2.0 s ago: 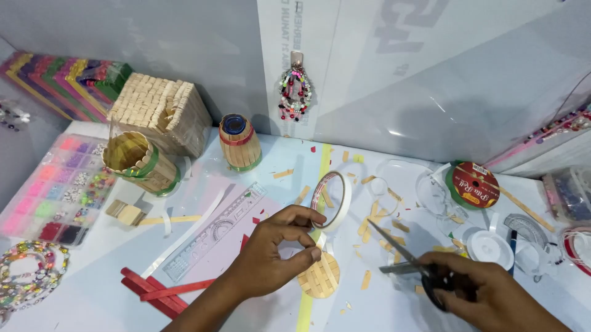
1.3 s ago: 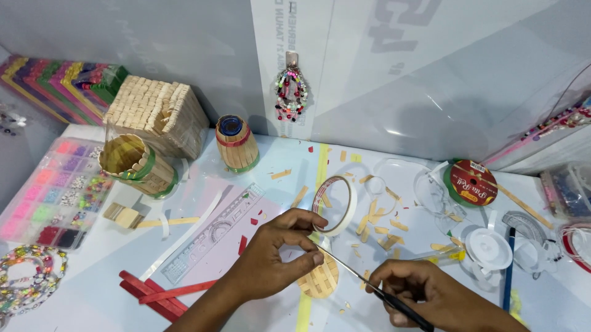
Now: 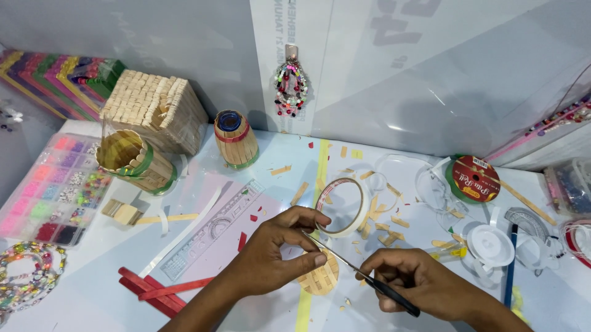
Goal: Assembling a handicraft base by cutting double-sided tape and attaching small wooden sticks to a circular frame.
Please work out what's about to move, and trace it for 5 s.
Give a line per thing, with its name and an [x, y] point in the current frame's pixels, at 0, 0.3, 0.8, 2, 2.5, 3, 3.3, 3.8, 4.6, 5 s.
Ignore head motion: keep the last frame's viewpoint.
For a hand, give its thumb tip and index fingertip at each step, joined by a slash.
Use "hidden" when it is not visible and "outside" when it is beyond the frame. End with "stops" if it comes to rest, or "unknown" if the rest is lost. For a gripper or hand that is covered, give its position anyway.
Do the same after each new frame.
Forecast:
black-handled scissors: [367, 278] [366, 276] [364, 274] [372, 224] [430, 206] [396, 270] [396, 227] [380, 220] stops
roll of white double-sided tape: [342, 207] [343, 206] [342, 206] [351, 257] [392, 260] [403, 311] [393, 312] stops
small wooden stick piece: [319, 248] [320, 248] [320, 247] [328, 287] [324, 253] [309, 221] [310, 221] [309, 218] [318, 236] [317, 240]
left hand: [325, 258]/[324, 257] [325, 258]/[324, 257] [325, 258]/[326, 257] [327, 299]/[326, 296] [322, 259]/[322, 265] [309, 225]/[312, 221] [309, 223]/[313, 223] [307, 219]/[310, 219] [323, 239]/[320, 242] [320, 242]/[317, 244]
right hand: [374, 305]/[358, 277] [373, 303]/[357, 276] [374, 295]/[358, 277] [373, 223]/[365, 208] [407, 238]/[413, 207] [416, 288]/[391, 267] [403, 249]/[399, 223] [400, 240]/[388, 220] [322, 244]/[322, 249] [319, 250]/[318, 253]

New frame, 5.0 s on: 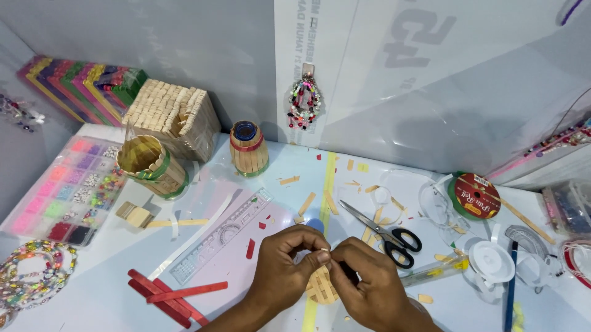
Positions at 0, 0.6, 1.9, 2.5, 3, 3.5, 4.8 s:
left hand: [330, 253]/[327, 255] [328, 247]/[327, 247] [328, 245]/[325, 249] [328, 245]/[325, 251] [330, 244]/[329, 245] [327, 241]/[324, 248] [331, 247]/[332, 245]
right hand: [330, 260]/[329, 264] [327, 253]/[327, 255] [328, 257]/[325, 264] [333, 250]/[332, 255] [331, 249]/[336, 260] [330, 250]/[331, 257] [334, 252]/[333, 245]

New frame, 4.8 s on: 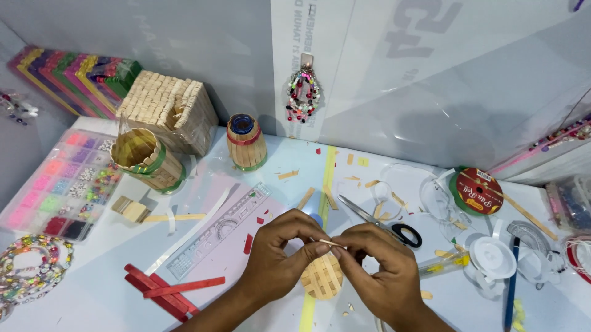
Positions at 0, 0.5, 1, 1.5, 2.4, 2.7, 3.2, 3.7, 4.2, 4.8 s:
small wooden stick piece: [331, 243] [329, 258] [312, 230] [311, 222] [322, 232] stops
yellow utility knife: [432, 267] [432, 267] [432, 267] [412, 261] [364, 245] [362, 246] [364, 247] [371, 248] [377, 249] [380, 248]
left hand: [330, 243]/[330, 241] [328, 255]/[330, 260] [314, 235]/[316, 230] [311, 226]/[316, 218] [319, 237]/[323, 226] stops
right hand: [332, 248]/[331, 242] [335, 262]/[330, 258] [390, 243]/[387, 248] [409, 278]/[399, 267] [339, 244]/[326, 225] [339, 245]/[326, 228] [338, 246]/[327, 232] [340, 246]/[330, 230] [341, 240]/[329, 232] [344, 241]/[326, 231]

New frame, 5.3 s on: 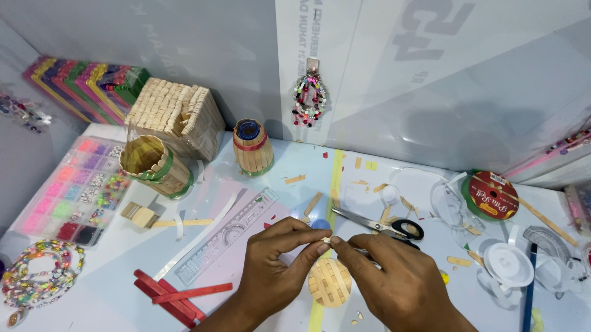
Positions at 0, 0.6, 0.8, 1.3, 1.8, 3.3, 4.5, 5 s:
small wooden stick piece: [327, 241] [328, 241] [332, 244] [335, 251] [330, 250] [320, 235] [319, 239] [329, 244]
yellow utility knife: [391, 259] [389, 260] [394, 259] [395, 257] [394, 262] [433, 283] stops
left hand: [327, 244]/[331, 230] [328, 247]/[330, 228] [328, 247]/[337, 228] [332, 255]/[340, 237] [328, 253]/[336, 239] [314, 236]/[324, 220] [312, 243]/[322, 232] [318, 252]/[329, 236]
right hand: [353, 249]/[335, 240] [341, 250]/[342, 239] [342, 245]/[350, 244] [343, 250]/[352, 251] [335, 261]/[344, 258] [324, 267]/[334, 250] [322, 250]/[328, 239] [335, 251]/[338, 241]

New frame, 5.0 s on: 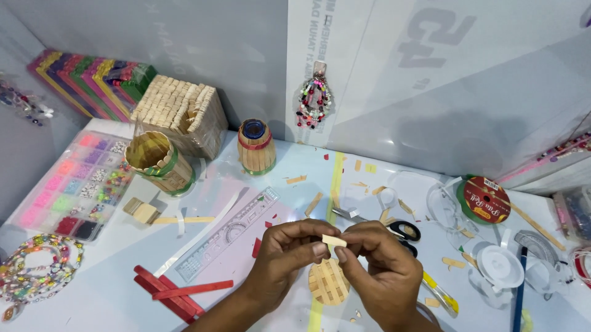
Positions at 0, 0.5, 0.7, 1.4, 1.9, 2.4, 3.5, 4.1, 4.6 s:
small wooden stick piece: [333, 241] [386, 230] [381, 224] [368, 230] [349, 234] stops
round wooden stick base: [330, 281] [329, 278] [329, 280] [339, 259] [342, 251] stops
left hand: [323, 249]/[333, 234] [340, 300]/[322, 250] [338, 302]/[325, 265] [339, 256]/[333, 248] [341, 252]/[334, 234] [340, 248]/[341, 236] [333, 242]/[338, 237] stops
right hand: [339, 248]/[342, 238] [392, 235]/[386, 232] [389, 230]/[382, 227] [379, 236]/[374, 235] [358, 241]/[353, 238] [357, 242]/[352, 237] [359, 241]/[351, 239] [364, 239]/[359, 237] [357, 240]/[354, 237]

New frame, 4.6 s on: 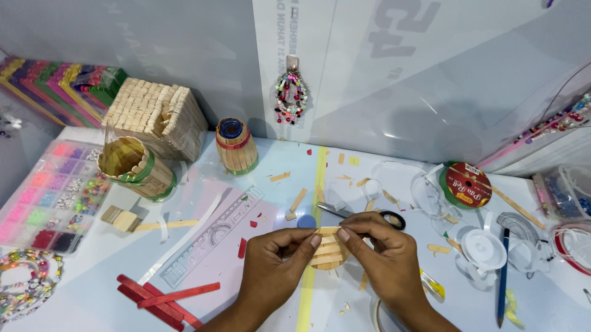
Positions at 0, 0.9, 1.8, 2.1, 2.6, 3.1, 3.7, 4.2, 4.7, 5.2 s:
right hand: [340, 235]/[337, 232] [337, 237]/[334, 233] [347, 231]/[350, 228] [342, 240]/[338, 224] [336, 241]/[336, 230] [338, 242]/[335, 234] [333, 245]/[336, 236] [336, 249]/[338, 237] [346, 236]/[338, 238] [344, 236]/[337, 242]

